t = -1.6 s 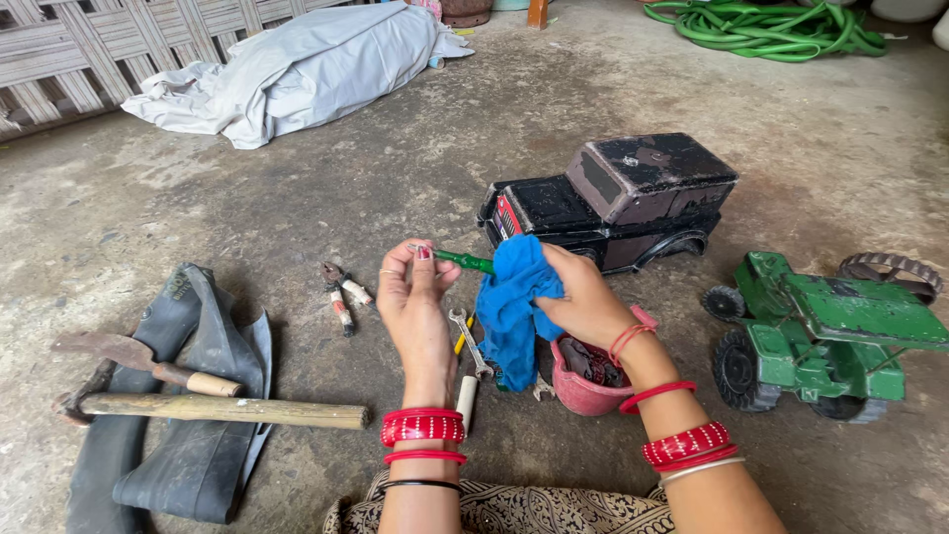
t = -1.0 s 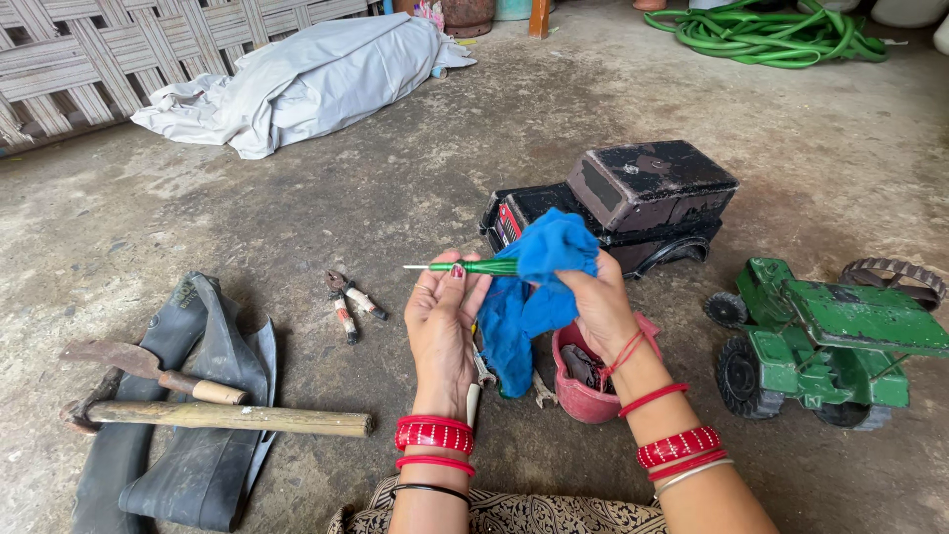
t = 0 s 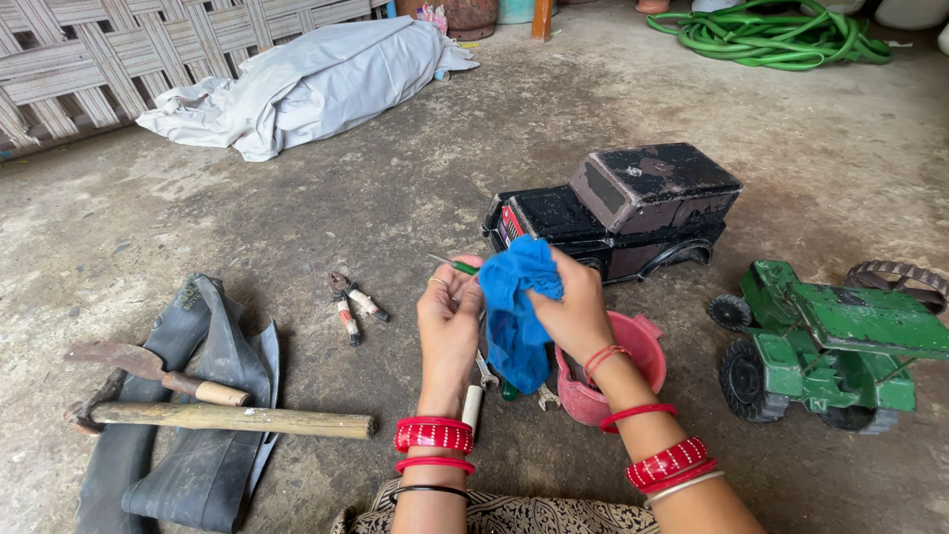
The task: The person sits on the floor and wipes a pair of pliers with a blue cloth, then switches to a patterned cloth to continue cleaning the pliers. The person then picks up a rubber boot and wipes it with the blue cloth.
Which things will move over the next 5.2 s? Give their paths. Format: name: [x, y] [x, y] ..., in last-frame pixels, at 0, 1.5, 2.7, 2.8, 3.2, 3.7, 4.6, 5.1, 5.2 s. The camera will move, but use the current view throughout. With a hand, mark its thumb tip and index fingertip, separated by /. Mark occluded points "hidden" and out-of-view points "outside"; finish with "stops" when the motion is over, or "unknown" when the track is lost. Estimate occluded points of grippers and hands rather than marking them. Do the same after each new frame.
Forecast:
green-handled screwdriver: [469, 268] [469, 347] [438, 374] [438, 374] [438, 374] [438, 374] hidden hidden hidden
blue cloth: [516, 301] [521, 272] [455, 329] [467, 322] [463, 322] [443, 334] [468, 375] stops
pliers with taped handles: [350, 300] [350, 300] [350, 300] [350, 300] [351, 294] [397, 325] [460, 160] [576, 200] [576, 220]
left hand: [480, 281]/[481, 262] [479, 361]/[464, 345] [437, 331]/[407, 302] [429, 336]/[383, 313] [412, 314]/[386, 325] [430, 350]/[405, 347] [479, 235]/[488, 197] [579, 279]/[586, 240] [575, 299]/[583, 264]
right hand: [529, 286]/[521, 250] [557, 254]/[564, 223] [499, 339]/[498, 326] [509, 333]/[511, 321] [511, 333]/[511, 325] [481, 359]/[479, 347] [573, 364]/[575, 362] [572, 380]/[592, 365] [580, 372]/[595, 360]

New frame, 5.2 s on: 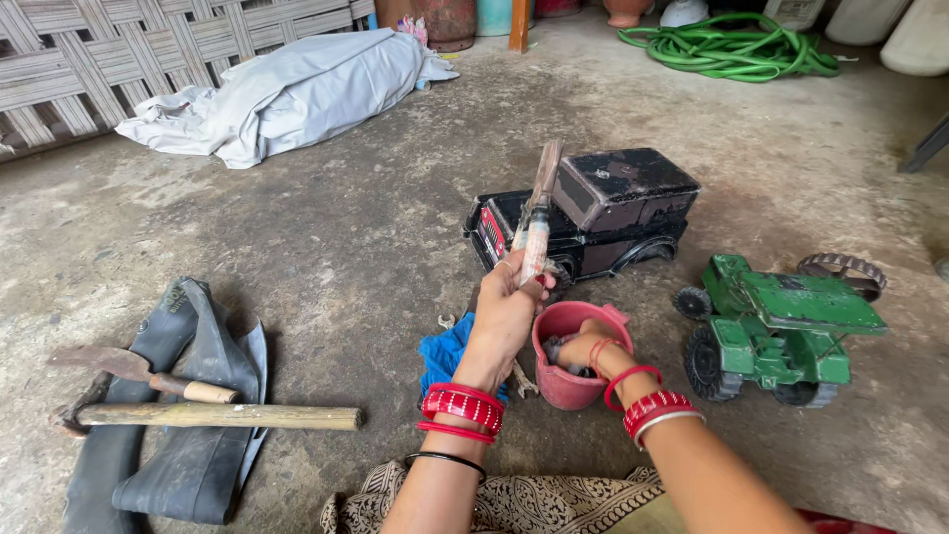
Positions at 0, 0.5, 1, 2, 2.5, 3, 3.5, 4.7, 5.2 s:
pliers with taped handles: [538, 215] [542, 246] [547, 258] [553, 273] [523, 279] [515, 270] [521, 274] [494, 255] [512, 278]
black, white and red patterned cloth: [559, 352] [587, 324] [583, 325] [572, 316] [585, 304] [598, 281] [583, 306] [571, 200] [540, 228]
left hand: [542, 286]/[549, 256] [544, 311]/[550, 286] [546, 322]/[553, 292] [551, 333]/[557, 303] [515, 332]/[526, 321] [512, 318]/[522, 310] [517, 324]/[528, 316] [503, 284]/[484, 258] [507, 300]/[500, 272]
right hand: [555, 361]/[570, 350] [589, 303]/[583, 309] [574, 301]/[562, 305] [557, 328]/[566, 316] [607, 269]/[580, 283] [614, 252]/[583, 262] [585, 264]/[584, 286] [554, 220]/[573, 174] [539, 249]/[536, 203]

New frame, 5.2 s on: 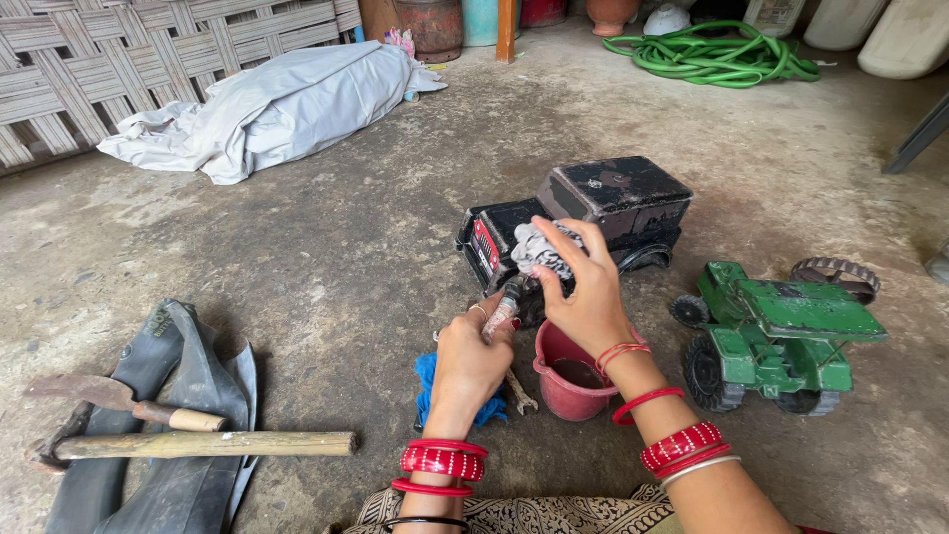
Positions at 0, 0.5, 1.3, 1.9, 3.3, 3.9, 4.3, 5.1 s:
pliers with taped handles: [512, 298] [494, 277] [511, 280] [555, 300] [546, 298] [488, 277] [474, 265] [493, 273]
black, white and red patterned cloth: [541, 249] [598, 276] [564, 251] [613, 260] [590, 262] [533, 282] [543, 280] [557, 301]
left hand: [506, 321]/[499, 291] [485, 310]/[484, 288] [507, 307]/[509, 291] [530, 323]/[541, 308] [530, 320]/[540, 309] [479, 301]/[494, 296] [459, 291]/[477, 278] [465, 297]/[496, 292]
right hand: [539, 268]/[535, 221] [613, 244]/[611, 276] [584, 231]/[568, 227] [623, 234]/[594, 226] [582, 228]/[561, 237] [506, 284]/[499, 272] [522, 272]/[538, 250] [550, 299]/[499, 293]

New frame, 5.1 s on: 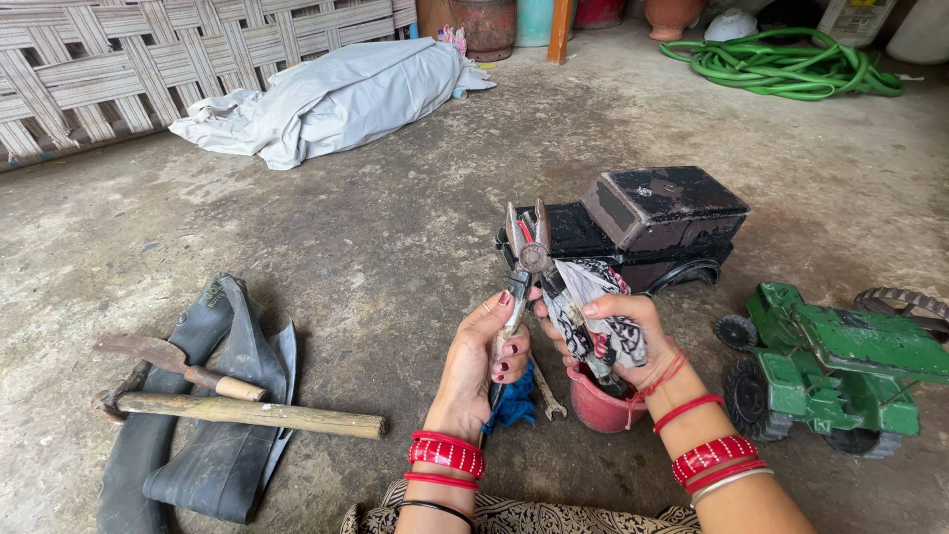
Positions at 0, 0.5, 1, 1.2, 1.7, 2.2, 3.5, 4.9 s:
pliers with taped handles: [534, 274] [518, 258] [527, 267] [529, 270] [520, 254] [519, 269] [483, 280] [484, 271]
black, white and red patterned cloth: [598, 307] [540, 294] [582, 304] [606, 317] [539, 294] [583, 313] [599, 284] [514, 297]
left hand: [505, 296]/[535, 293] [513, 290]/[528, 281] [509, 295]/[535, 291] [496, 298]/[535, 294] [515, 286]/[531, 275] [494, 293]/[527, 304] [470, 276]/[486, 298] [484, 282]/[505, 304]
right hand: [591, 304]/[538, 295] [545, 322]/[556, 257] [542, 315]/[536, 298] [593, 309]/[542, 306] [532, 326]/[549, 256] [554, 314]/[526, 307] [617, 238]/[596, 246] [523, 326]/[515, 270]

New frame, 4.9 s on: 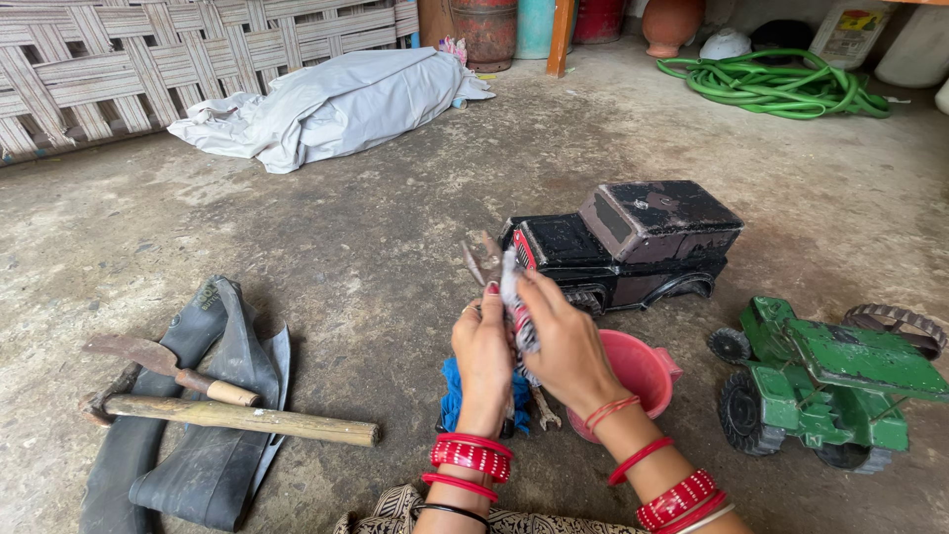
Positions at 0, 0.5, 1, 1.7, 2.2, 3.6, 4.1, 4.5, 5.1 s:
pliers with taped handles: [488, 277] [517, 280] [487, 279] [523, 290] [479, 291] [467, 279] [442, 293] [473, 286] [556, 306]
black, white and red patterned cloth: [517, 304] [547, 330] [520, 316] [560, 341] [513, 319] [547, 335] [500, 327] [566, 302] [577, 288]
left hand: [488, 289]/[507, 310] [512, 297]/[526, 316] [483, 291]/[504, 309] [513, 299]/[528, 326] [472, 300]/[491, 317] [456, 284]/[475, 305] [430, 297]/[452, 313] [467, 290]/[476, 303] [563, 325]/[546, 309]
right hand: [526, 333]/[519, 277] [537, 290]/[522, 300] [518, 320]/[517, 278] [554, 292]/[534, 321] [515, 335]/[516, 279] [535, 329]/[521, 333] [530, 362]/[490, 289] [568, 273]/[553, 267] [585, 262]/[571, 258]

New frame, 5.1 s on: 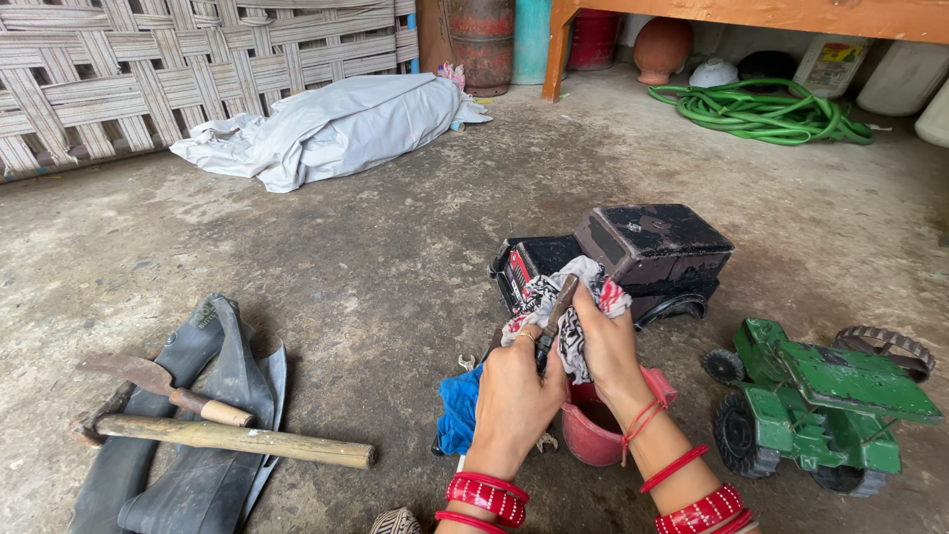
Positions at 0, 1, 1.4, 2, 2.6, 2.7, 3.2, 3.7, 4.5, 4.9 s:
pliers with taped handles: [550, 326] [523, 319] [530, 325] [529, 323] [550, 330] [557, 333] [554, 331] [499, 325] [470, 312] [429, 293]
black, white and red patterned cloth: [571, 309] [554, 306] [558, 315] [558, 316] [629, 305] [643, 301] [578, 319] [610, 346] [514, 326] [514, 321]
left hand: [557, 345]/[541, 330] [527, 369]/[516, 345] [545, 376]/[536, 354] [554, 368]/[536, 353] [558, 374]/[553, 343] [549, 367]/[546, 336] [563, 339]/[556, 337] [506, 328]/[497, 334] [502, 337]/[476, 322] [470, 311]/[444, 302]
right hand: [579, 283]/[565, 278] [548, 287]/[560, 264] [558, 309]/[570, 291] [552, 314]/[563, 296] [652, 261]/[642, 264] [683, 248]/[667, 259] [609, 268]/[565, 281] [633, 261]/[607, 284] [514, 356]/[522, 283] [568, 327]/[578, 283]

